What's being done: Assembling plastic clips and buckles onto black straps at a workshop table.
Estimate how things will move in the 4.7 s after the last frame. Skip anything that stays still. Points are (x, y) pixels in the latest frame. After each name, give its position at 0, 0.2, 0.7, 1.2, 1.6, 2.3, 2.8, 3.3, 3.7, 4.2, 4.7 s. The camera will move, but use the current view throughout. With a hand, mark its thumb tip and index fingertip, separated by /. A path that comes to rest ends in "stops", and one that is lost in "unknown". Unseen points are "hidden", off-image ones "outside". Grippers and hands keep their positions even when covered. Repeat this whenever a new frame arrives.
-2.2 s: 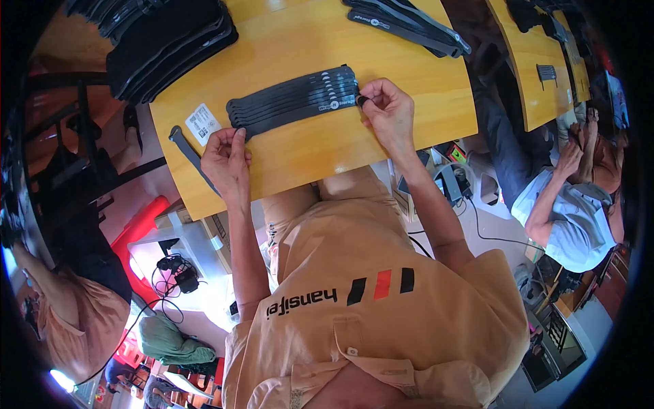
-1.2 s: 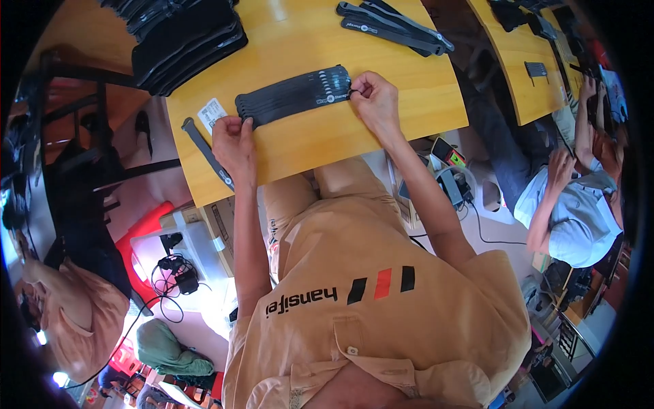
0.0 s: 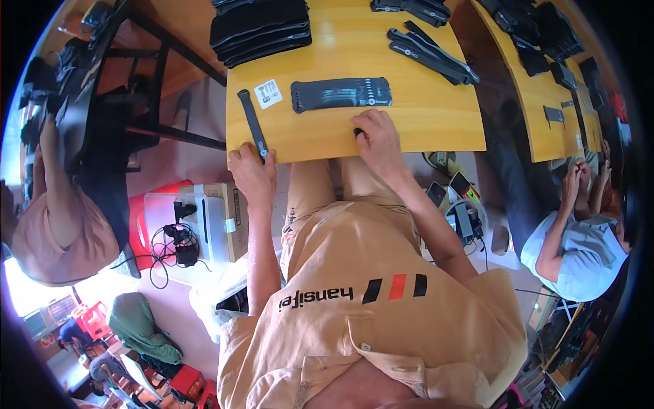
black strap with white logo: (253, 124) (243, 141) (274, 146) (270, 146) (272, 140) (271, 152) (274, 138) (279, 130) stops
left hand: (268, 151)/(248, 142) (264, 153)/(251, 151) (290, 163)/(298, 158) (299, 158)/(303, 156) (306, 158)/(305, 159) (304, 171)/(298, 166) (296, 171)/(293, 165) (299, 170)/(294, 164) (299, 172)/(294, 167) (294, 168)/(294, 163) (291, 169)/(291, 166)
right hand: (367, 134)/(358, 121) (350, 149)/(339, 139) (320, 179)/(307, 172) (334, 176)/(321, 167) (334, 178)/(323, 169) (320, 167)/(312, 162) (311, 165)/(302, 160) (309, 164)/(303, 158) (306, 166)/(301, 159) (307, 163)/(301, 157) (304, 169)/(297, 162)

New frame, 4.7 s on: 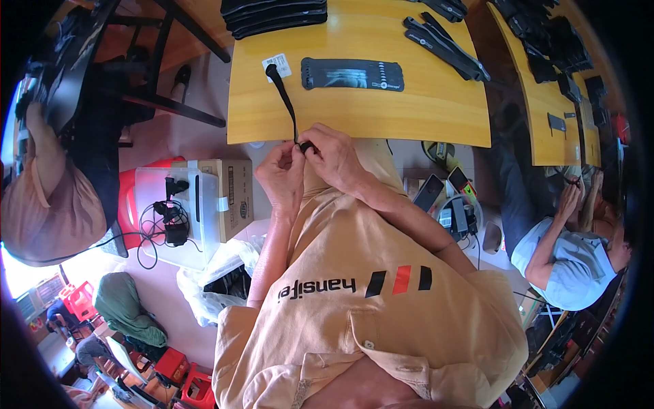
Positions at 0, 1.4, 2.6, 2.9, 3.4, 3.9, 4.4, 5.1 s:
black strap with white logo: (287, 102) (278, 119) (298, 129) (292, 144) (302, 152) (139, 185) (209, 78) (253, 97)
black strap with white logo: hidden hidden hidden hidden hidden (438, 145) (405, 153) (396, 166)
left hand: (297, 146)/(296, 143) (293, 144)/(297, 153) (300, 150)/(299, 164) (298, 150)/(300, 173) (300, 152)/(304, 176) (125, 188)/(135, 192) (203, 121)/(216, 116) (330, 147)/(326, 135)
right hand: (310, 147)/(304, 139) (311, 148)/(304, 144) (322, 149)/(313, 157) (323, 140)/(318, 156) (319, 155)/(318, 170) (453, 126)/(446, 137) (435, 141)/(428, 149) (426, 164)/(406, 159)

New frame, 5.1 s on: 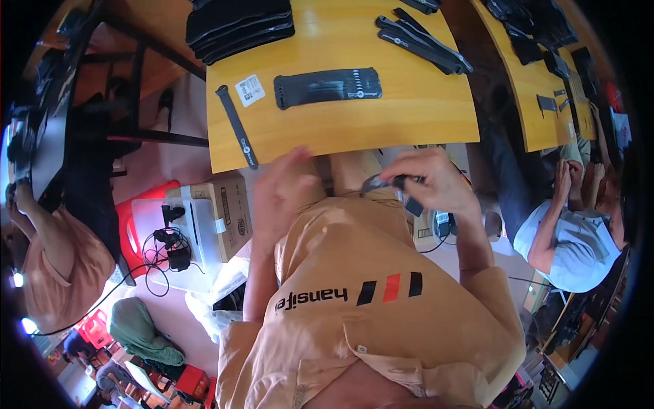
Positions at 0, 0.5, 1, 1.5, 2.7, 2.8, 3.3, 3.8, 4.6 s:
black strap with white logo: (379, 182) (346, 155) (334, 111) (333, 107) (330, 108) (331, 105) (331, 105) (332, 105) (330, 99)
left hand: (310, 171)/(306, 158) (304, 167)/(306, 167) (283, 114)/(283, 115) (281, 110)/(279, 111) unknown
right hand: (411, 177)/(389, 174) (406, 144)/(396, 138) (391, 111)/(385, 107) (393, 112)/(383, 102) (389, 107)/(383, 100) (389, 107)/(383, 100) (388, 108)/(383, 99) (385, 106)/(383, 100) (364, 113)/(366, 76)

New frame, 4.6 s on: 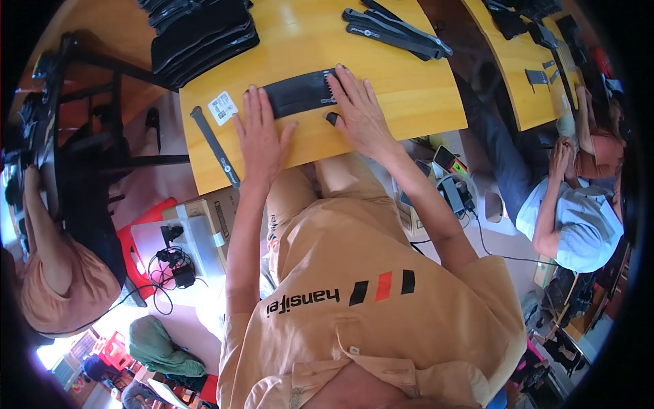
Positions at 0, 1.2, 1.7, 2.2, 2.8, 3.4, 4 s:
black strap with white logo: (215, 146) (240, 152) (283, 158) (305, 139) (309, 114) stops
left hand: (288, 121)/(259, 93) (220, 136)/(215, 135) (247, 151)/(250, 145) (252, 143)/(255, 140) (260, 120)/(256, 119) stops
right hand: (341, 113)/(337, 76) (320, 144)/(304, 126) (308, 163)/(298, 169) (361, 131)/(353, 131) (362, 108)/(358, 102) stops

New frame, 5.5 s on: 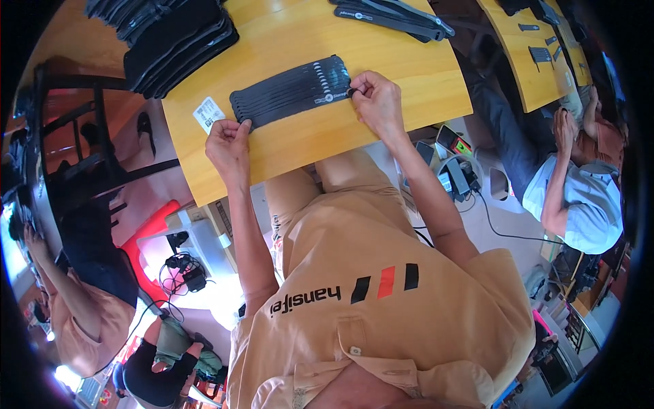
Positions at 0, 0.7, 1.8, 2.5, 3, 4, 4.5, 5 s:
fanned stack of black straps: (290, 90) (290, 90) (290, 90) (293, 90) (297, 90) (305, 196) (281, 116) (274, 143)
left hand: (245, 122)/(238, 127) (282, 90)/(251, 70) (268, 94)/(236, 78) (238, 88)/(229, 108) (240, 88)/(236, 101) (247, 126)/(231, 141) (244, 167)/(261, 144) (217, 154)/(237, 145)
right hand: (357, 94)/(354, 88) (314, 76)/(304, 47) (304, 85)/(295, 57) (369, 74)/(363, 62) (366, 73)/(361, 65) (282, 136)/(254, 120) (331, 43)/(330, 30) (318, 52)/(319, 79)

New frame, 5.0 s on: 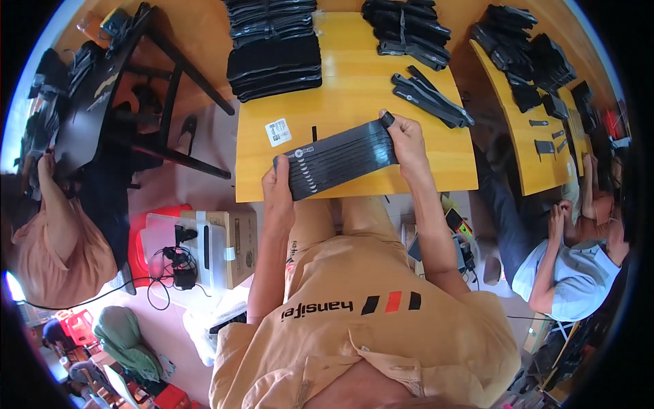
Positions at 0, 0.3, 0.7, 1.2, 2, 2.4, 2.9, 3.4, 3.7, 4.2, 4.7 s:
fanned stack of black straps: (339, 158) (328, 147) (309, 114) (273, 47) (274, 56) stops
loose bunch of black straps: (432, 98) (432, 98) (432, 98) (432, 98) (432, 98) (432, 98) (432, 98) (423, 94) (434, 106) (392, 130) (398, 136)
left hand: (286, 156)/(301, 157) (276, 147)/(287, 153) (257, 114)/(261, 120) (230, 42)/(227, 55) (237, 54)/(231, 61) (233, 52)/(230, 58) (225, 56)/(219, 64) (266, 107)/(268, 108) (376, 138)/(379, 141) (388, 146)/(390, 143) (384, 151)/(393, 158)
right hand: (383, 111)/(377, 130) (377, 105)/(372, 126) (359, 78)/(356, 96) (319, 27)/(325, 36) (317, 41)/(319, 42) (320, 36)/(321, 39) (353, 46)/(351, 53) (440, 119)/(448, 97) (439, 124)/(433, 124) (396, 173)/(393, 157) (416, 173)/(409, 163)

